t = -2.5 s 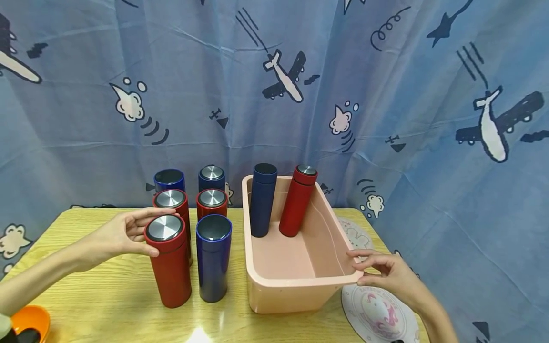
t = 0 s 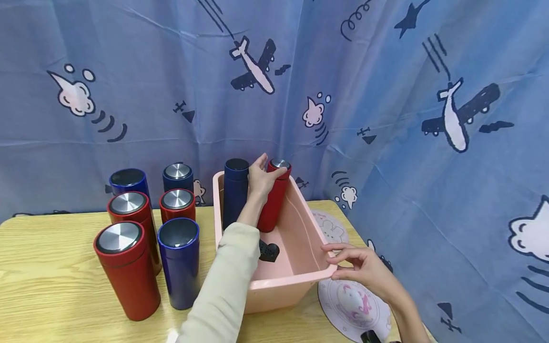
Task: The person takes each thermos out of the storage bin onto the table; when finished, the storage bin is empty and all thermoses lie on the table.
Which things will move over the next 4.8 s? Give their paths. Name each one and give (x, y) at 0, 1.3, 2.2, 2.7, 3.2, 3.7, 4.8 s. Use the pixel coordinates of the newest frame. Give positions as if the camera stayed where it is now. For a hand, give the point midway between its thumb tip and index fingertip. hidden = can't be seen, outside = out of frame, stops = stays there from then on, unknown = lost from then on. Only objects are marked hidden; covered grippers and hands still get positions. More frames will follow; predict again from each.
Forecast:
red thermos with silver lid: (274, 197) (287, 195) (289, 203) (268, 208) (245, 203) (206, 203) (73, 295)
left hand: (283, 161) (307, 161) (313, 161) (289, 162) (262, 147) (222, 133) (66, 227)

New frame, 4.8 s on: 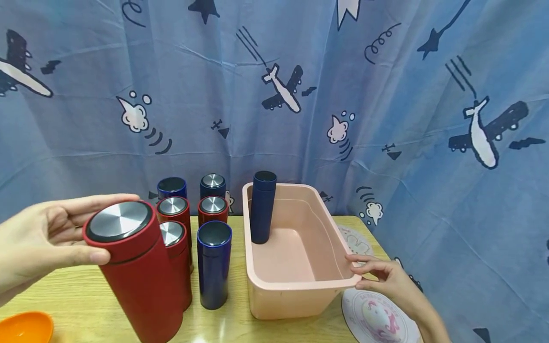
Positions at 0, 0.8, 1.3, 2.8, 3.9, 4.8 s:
red thermos with silver lid: (138, 274) (89, 255) (108, 243) (133, 218) (129, 212) (129, 212)
left hand: (133, 220) (83, 222) (109, 208) (138, 186) (120, 135) (340, 114)

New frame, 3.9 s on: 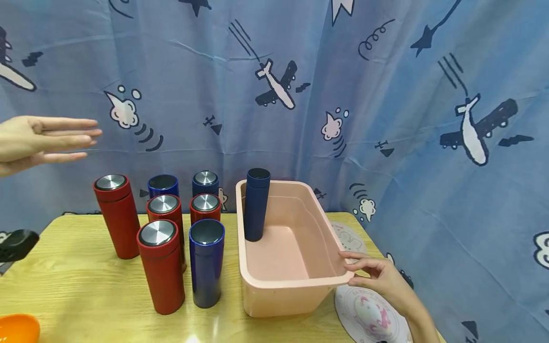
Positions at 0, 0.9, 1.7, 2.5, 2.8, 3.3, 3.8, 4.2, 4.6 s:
matte navy thermos with black lid: (256, 205) (256, 205) (256, 205) (256, 205) (265, 193) (274, 200) (292, 210) (292, 209) (296, 212)
left hand: (108, 132) (337, 111) (278, 151) (269, 165) (271, 174) (290, 181) (311, 190) (308, 188) (313, 195)

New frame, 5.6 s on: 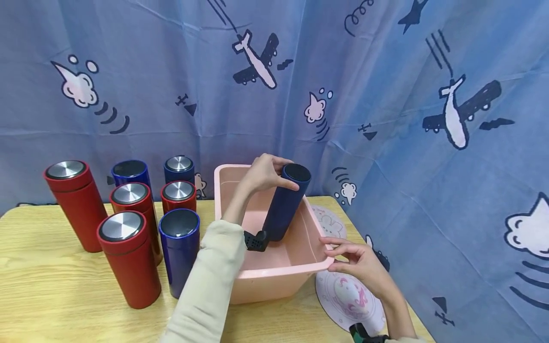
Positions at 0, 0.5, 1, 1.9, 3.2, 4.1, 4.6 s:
matte navy thermos with black lid: (286, 203) (284, 196) (266, 209) (173, 229) (96, 310) (31, 299) (28, 274)
left hand: (305, 175) (300, 157) (289, 153) (231, 127) (103, 252) (19, 259) (20, 232)

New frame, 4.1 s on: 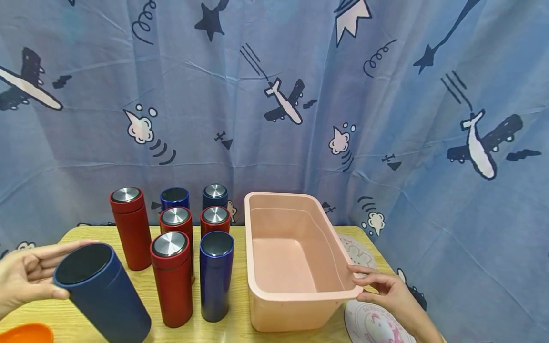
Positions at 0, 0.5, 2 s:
matte navy thermos with black lid: (106, 296) (102, 277) (132, 254)
left hand: (92, 264) (92, 243) (134, 220)

